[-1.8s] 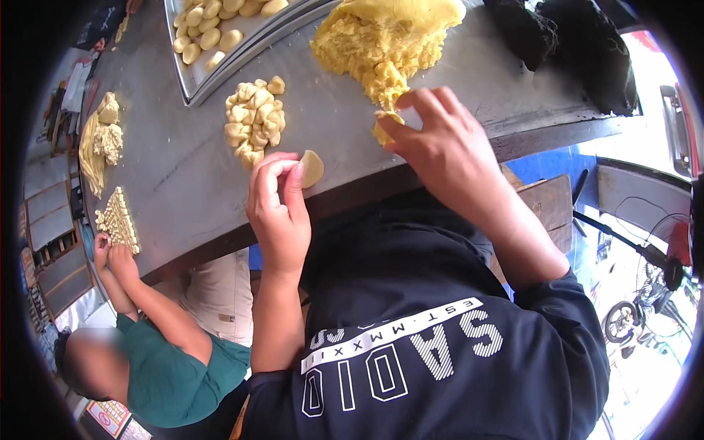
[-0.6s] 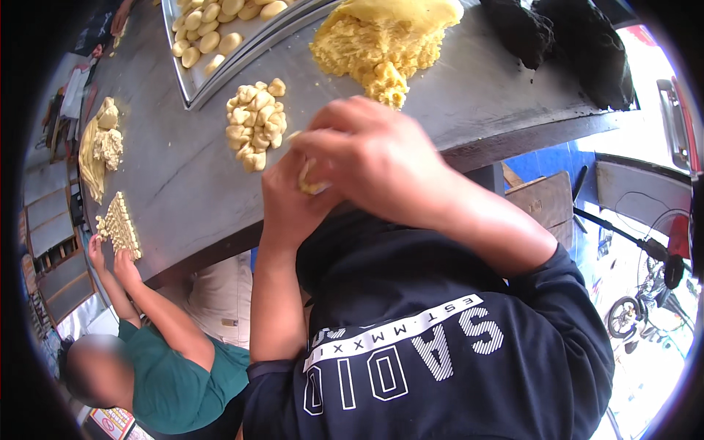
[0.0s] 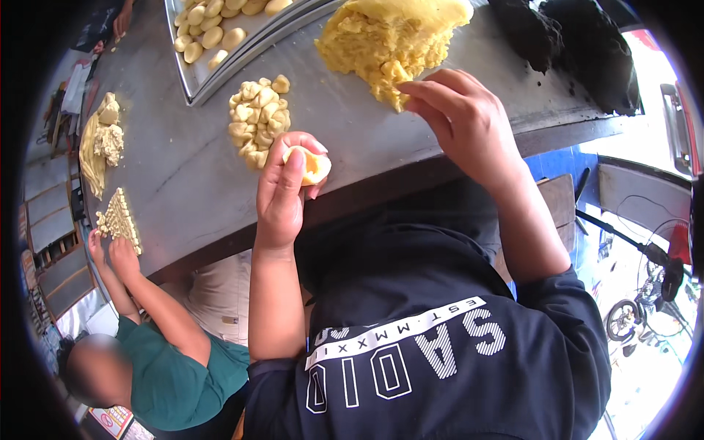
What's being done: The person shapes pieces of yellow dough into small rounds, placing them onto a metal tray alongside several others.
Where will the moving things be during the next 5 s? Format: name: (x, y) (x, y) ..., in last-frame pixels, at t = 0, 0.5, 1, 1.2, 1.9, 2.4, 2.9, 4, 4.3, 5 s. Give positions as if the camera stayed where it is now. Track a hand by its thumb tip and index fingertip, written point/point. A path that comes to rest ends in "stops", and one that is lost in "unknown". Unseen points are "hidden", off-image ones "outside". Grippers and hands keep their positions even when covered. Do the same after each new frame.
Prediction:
pale dough round: (308, 166) (306, 167) (338, 185) (342, 194) (299, 180) (316, 154) (328, 171) (320, 175) (320, 176) (333, 176)
lump of yellow filling: hidden hidden hidden hidden hidden hidden hidden (423, 107) (403, 138) (391, 93)
left hand: (288, 151)/(317, 147) (322, 159)/(325, 153) (383, 206)/(344, 179) (383, 208)/(346, 187) (341, 173)/(327, 182) (324, 164)/(332, 159) (323, 169)/(327, 132) (323, 175)/(313, 166) (320, 172)/(311, 173) (324, 136)/(316, 139)
right hand: (410, 112)/(401, 97) (389, 127)/(387, 124) (359, 178)/(345, 136) (348, 186)/(327, 142) (392, 119)/(381, 107) (385, 100)/(379, 96) (370, 125)/(367, 120) (444, 136)/(422, 125) (430, 152)/(408, 144) (400, 121)/(388, 113)

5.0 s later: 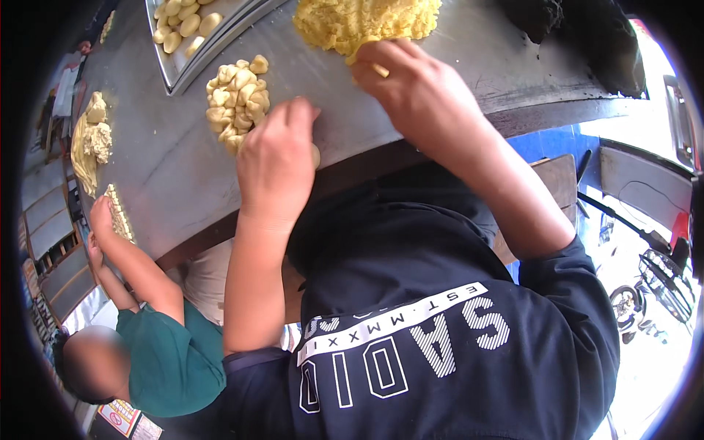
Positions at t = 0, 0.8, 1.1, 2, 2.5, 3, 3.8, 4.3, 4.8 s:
pale dough piece: (234, 144) (224, 154) (211, 154) (248, 141) (287, 152) (288, 153) (289, 156) (287, 151) (296, 168)
lump of yellow filling: (372, 66) (366, 75) (370, 87) (376, 77) (385, 84) (385, 74) (360, 116) (299, 150) (299, 163)
left hand: (304, 116)/(296, 120) (239, 154)/(216, 152) (204, 156)/(196, 148) (252, 146)/(241, 130) (312, 159)/(292, 146) (337, 85)/(328, 98) (267, 154)/(260, 142) (313, 145)/(302, 128) (354, 178)/(313, 147)
right hand: (383, 95)/(370, 87) (376, 97)/(369, 83) (378, 99)/(371, 87) (381, 96)/(373, 77) (387, 97)/(388, 78) (396, 88)/(389, 81) (370, 129)/(357, 107) (324, 161)/(306, 148) (323, 184)/(307, 169)

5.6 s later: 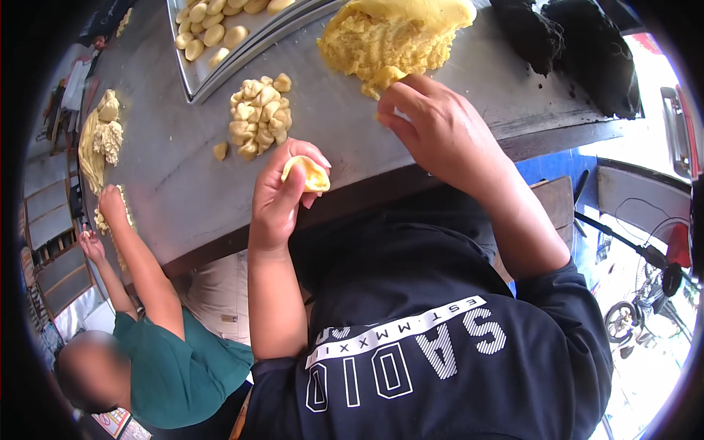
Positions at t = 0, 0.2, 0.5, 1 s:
pale dough piece: (307, 175) (315, 172) (321, 189) (320, 185)
left hand: (305, 157)/(323, 166) (322, 161)/(325, 167) (374, 201)/(349, 176) (369, 184)/(339, 186)
right hand: (392, 115)/(387, 111) (382, 116)/(383, 109) (355, 187)/(358, 176) (375, 119)/(369, 99)

